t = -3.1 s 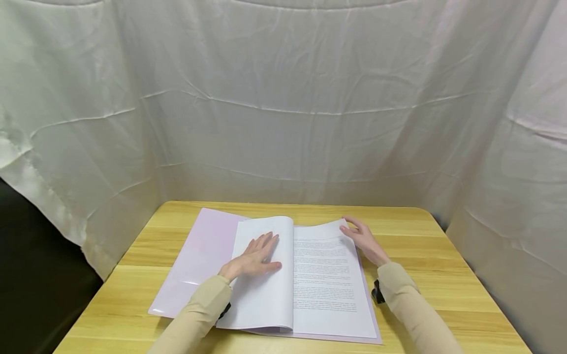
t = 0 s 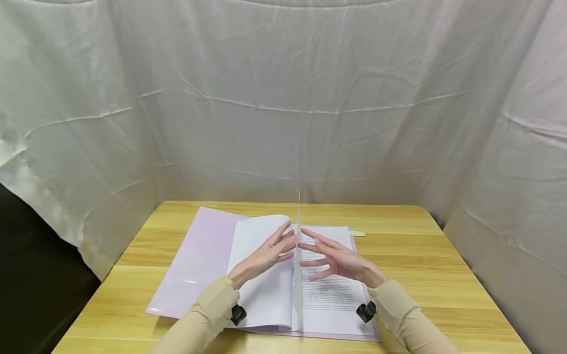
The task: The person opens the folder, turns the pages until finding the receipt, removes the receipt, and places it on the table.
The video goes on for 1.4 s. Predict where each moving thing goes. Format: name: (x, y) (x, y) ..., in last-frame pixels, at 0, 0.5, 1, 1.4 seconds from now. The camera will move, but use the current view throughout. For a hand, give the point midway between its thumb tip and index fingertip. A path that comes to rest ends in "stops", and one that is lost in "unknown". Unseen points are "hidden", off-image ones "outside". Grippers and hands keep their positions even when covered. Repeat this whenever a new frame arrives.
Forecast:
printed white page: (299, 265) (289, 262) (284, 265) (272, 270)
left hand: (295, 229) (294, 232) (281, 236) (263, 242)
right hand: (310, 236) (310, 238) (321, 231) (334, 228)

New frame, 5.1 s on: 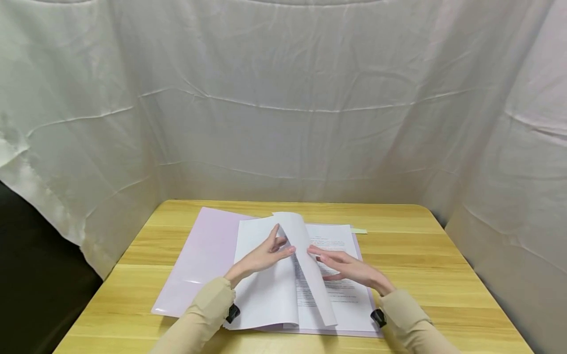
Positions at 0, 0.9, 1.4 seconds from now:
printed white page: hidden (291, 266) (279, 268)

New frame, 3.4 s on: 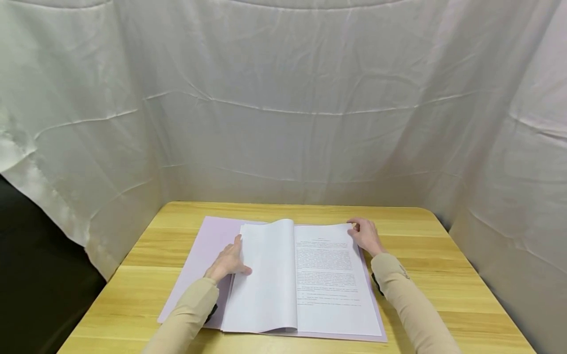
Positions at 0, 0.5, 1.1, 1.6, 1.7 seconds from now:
left hand: (246, 253) (252, 254) (257, 256) (263, 250) (263, 250)

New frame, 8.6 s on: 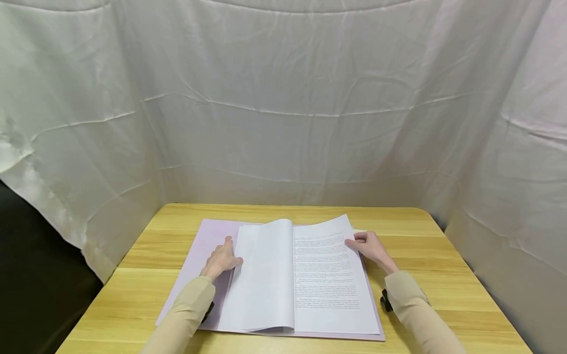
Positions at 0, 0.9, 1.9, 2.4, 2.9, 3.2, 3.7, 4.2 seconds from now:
printed white page: (330, 276) (330, 274) (317, 275) (314, 267) (305, 269) (299, 269) (296, 268) (284, 269)
left hand: (237, 251) (252, 236) (275, 241) (287, 242) (288, 242) (287, 243) (278, 246) (268, 245)
right hand: (348, 242) (347, 244) (333, 250) (325, 256) (319, 261) (316, 262) (317, 261) (329, 253)

